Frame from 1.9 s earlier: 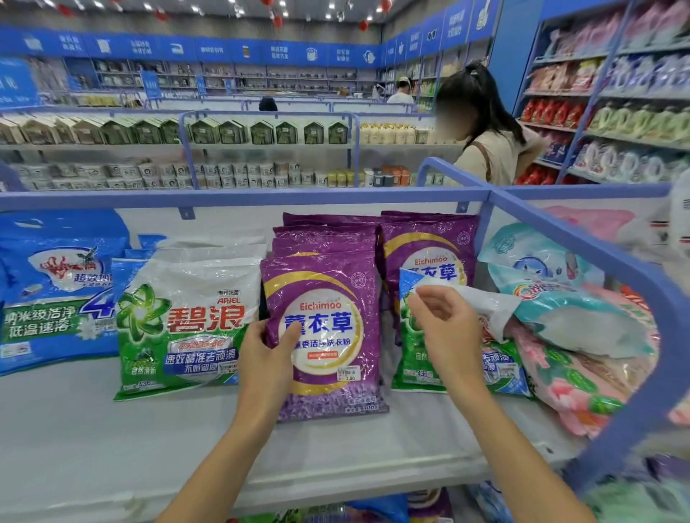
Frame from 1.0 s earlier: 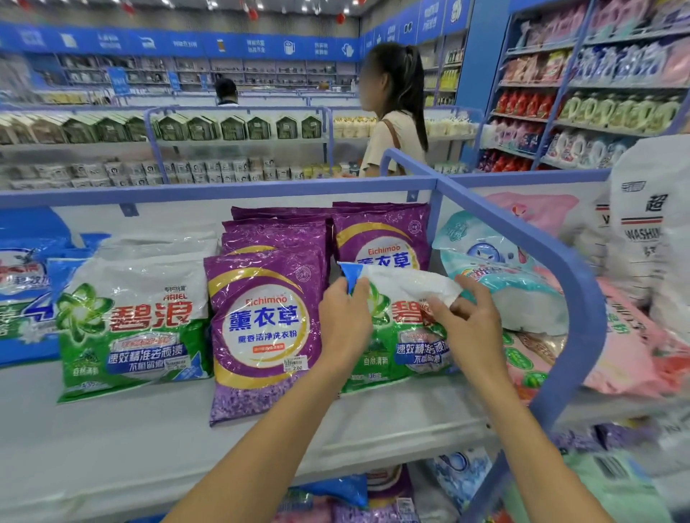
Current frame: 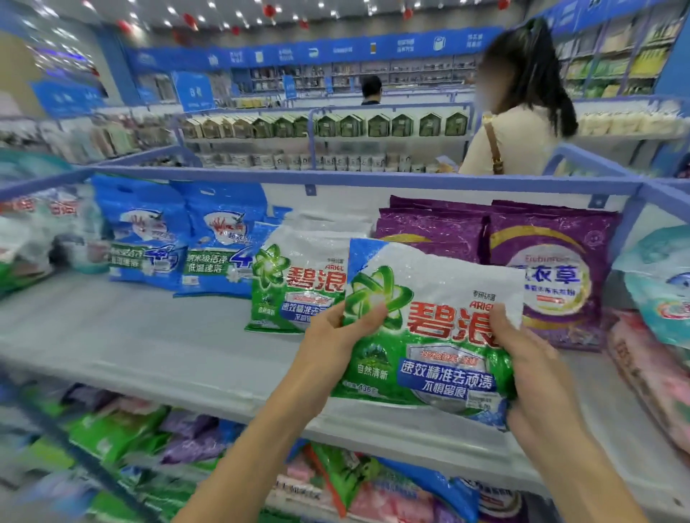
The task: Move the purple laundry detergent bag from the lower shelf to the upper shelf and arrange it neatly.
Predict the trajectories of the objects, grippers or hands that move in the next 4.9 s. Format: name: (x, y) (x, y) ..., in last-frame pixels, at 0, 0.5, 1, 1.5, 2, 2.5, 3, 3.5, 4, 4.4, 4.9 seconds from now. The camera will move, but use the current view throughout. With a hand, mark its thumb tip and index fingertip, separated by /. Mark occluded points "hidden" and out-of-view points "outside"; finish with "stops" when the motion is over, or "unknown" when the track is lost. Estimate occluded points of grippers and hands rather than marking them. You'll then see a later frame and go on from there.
green and white Ariel detergent bag: (429, 329) (299, 295) (293, 302) (304, 296) (292, 300) stops
green and white Ariel detergent bag: (16, 253) (16, 253) (16, 253) (16, 253) (16, 253) (16, 253) (16, 253) (16, 253) (23, 259) outside outside
left hand: (387, 308)/(387, 307) (256, 266)/(246, 258) (264, 344)/(254, 294) (268, 337)/(256, 307) (183, 362)/(180, 338) outside outside outside outside outside outside
right hand: (487, 310)/(470, 314) (331, 269)/(330, 266) (289, 352)/(333, 314) (298, 343)/(331, 310) (262, 368)/(306, 329) outside/(27, 389) outside outside outside/(8, 262) outside outside

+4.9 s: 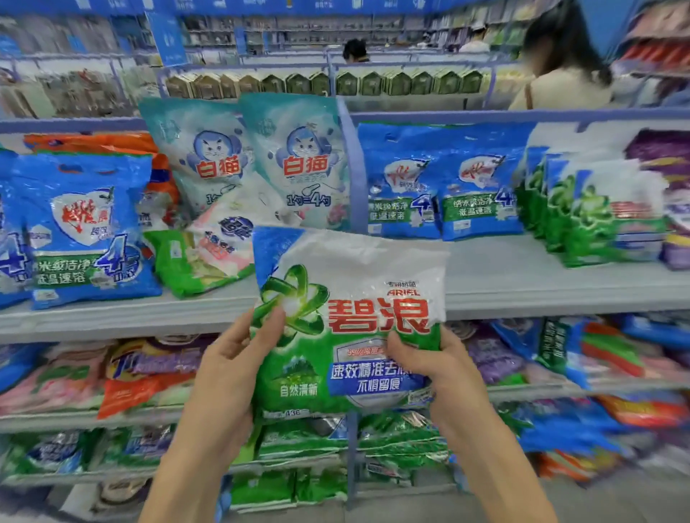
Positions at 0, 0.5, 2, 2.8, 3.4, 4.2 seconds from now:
green and white Ariel detergent bag: (350, 321) (683, 407) outside outside (627, 234) (624, 234)
left hand: (287, 320)/(293, 312) (689, 377)/(634, 401) outside outside (622, 188)/(608, 216) (622, 201)/(597, 203)
right hand: (373, 353)/(380, 333) outside outside outside (677, 194)/(667, 201) (685, 247)/(689, 226)

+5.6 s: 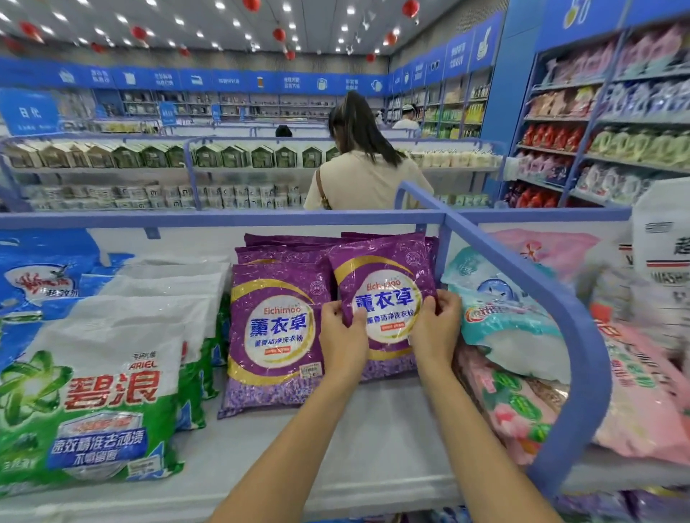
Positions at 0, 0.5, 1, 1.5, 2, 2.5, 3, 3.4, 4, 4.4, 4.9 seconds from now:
purple Eichimoo detergent bag: (278, 332) (278, 332) (278, 332) (288, 321) (289, 310) (285, 312) stops
left hand: (361, 306)/(349, 302) (379, 362)/(343, 289) (311, 342)/(305, 316) (244, 313)/(242, 303) (285, 378)/(252, 335) (254, 392)/(251, 358) (227, 513)/(226, 457) outside outside outside outside
right hand: (433, 300)/(434, 293) (413, 378)/(445, 317) (365, 375)/(379, 342) (280, 392)/(324, 330) (285, 378)/(325, 340) (290, 390)/(317, 348) (354, 517)/(370, 473) outside outside outside outside

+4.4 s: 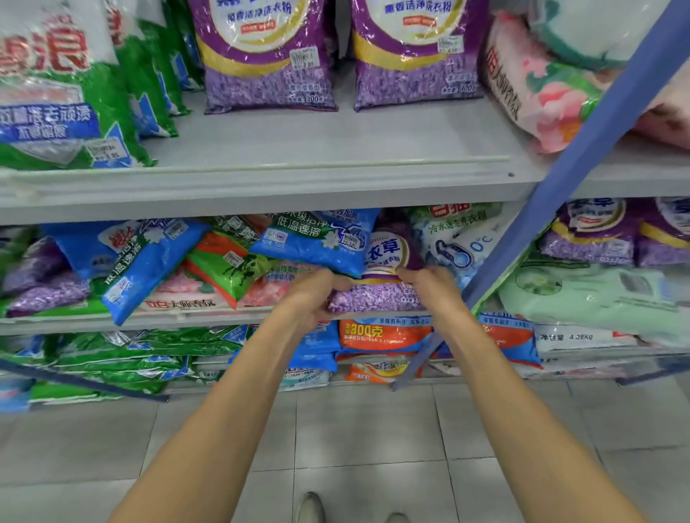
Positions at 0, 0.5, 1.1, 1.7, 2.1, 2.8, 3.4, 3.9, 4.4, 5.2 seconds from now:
purple Eichimoo detergent bag: (379, 264) (401, 338) (418, 297) outside (422, 3) (427, 1) outside (415, 0) outside (426, 8)
left hand: (350, 289)/(347, 280) (383, 441)/(376, 339) (341, 251)/(368, 233) outside outside outside (397, 94)/(382, 1) (408, 88)/(379, 23) (393, 97)/(369, 62) (587, 376)/(551, 311)
right hand: (396, 266)/(406, 271) (433, 377)/(430, 324) (485, 267)/(463, 220) outside outside (428, 101)/outside (414, 97)/(474, 12) (415, 95)/(470, 13) (427, 88)/(472, 16) outside

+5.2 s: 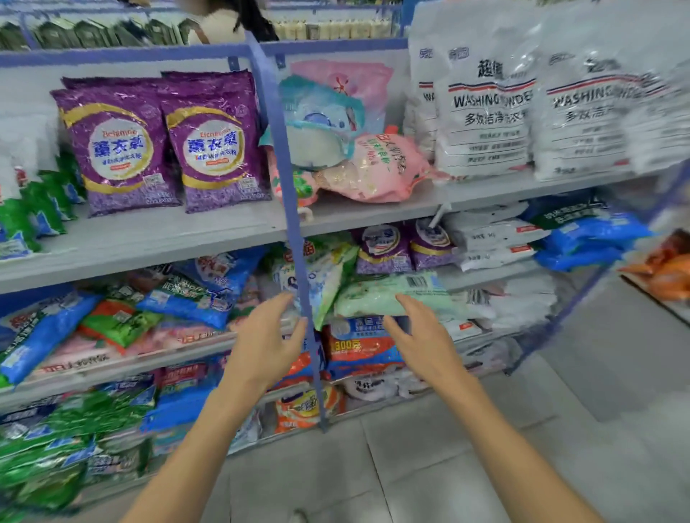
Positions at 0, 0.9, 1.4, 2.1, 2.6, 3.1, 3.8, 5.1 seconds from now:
purple Eichimoo detergent bag: (383, 246) (383, 246) (386, 256) (421, 266) (349, 266) (150, 232) (109, 162) (111, 159)
left hand: (303, 321)/(290, 293) (378, 258)/(371, 254) (390, 253)/(377, 252) (400, 263)/(403, 266) (320, 276)/(320, 273) (165, 282)/(151, 268) (75, 163)/(83, 170) (102, 201)/(67, 169)
right hand: (385, 316)/(398, 291) (406, 271)/(415, 261) (389, 242)/(400, 247) (438, 261)/(425, 260) (386, 270)/(369, 260) (195, 250)/(190, 233) (140, 147)/(138, 148) (136, 212)/(150, 186)

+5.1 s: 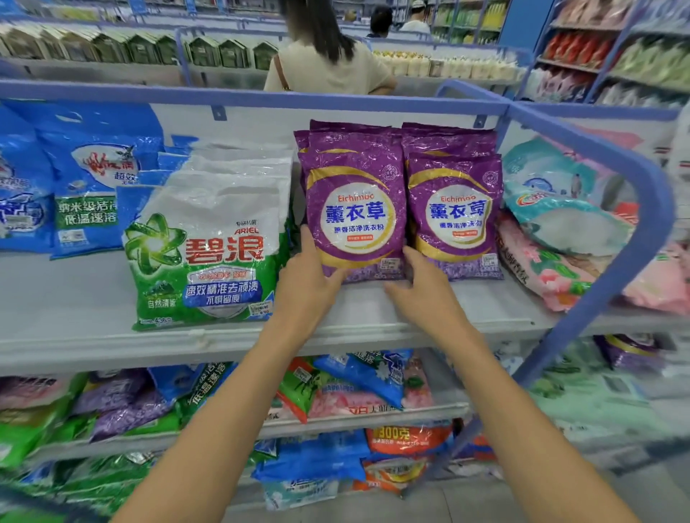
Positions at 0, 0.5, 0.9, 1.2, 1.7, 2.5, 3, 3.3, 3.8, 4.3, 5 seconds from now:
purple Eichimoo detergent bag: (633, 349) (633, 349) (633, 349) (633, 349) (633, 349) (633, 353) (656, 373) outside (668, 421) (550, 422) (418, 267)
left hand: (352, 267)/(318, 224) (398, 376)/(392, 333) (620, 493)/(590, 450) outside/(688, 516) (675, 420)/(655, 397) (661, 355)/(635, 346) (678, 372)/(672, 375) outside outside/(687, 422) (584, 447)/(593, 430) (423, 280)/(431, 296)
right hand: (384, 283)/(393, 252) (475, 393)/(471, 368) (683, 521)/(677, 486) outside outside (686, 361)/(674, 353) outside/(688, 380) outside outside (633, 403)/(603, 394) (474, 232)/(456, 223)

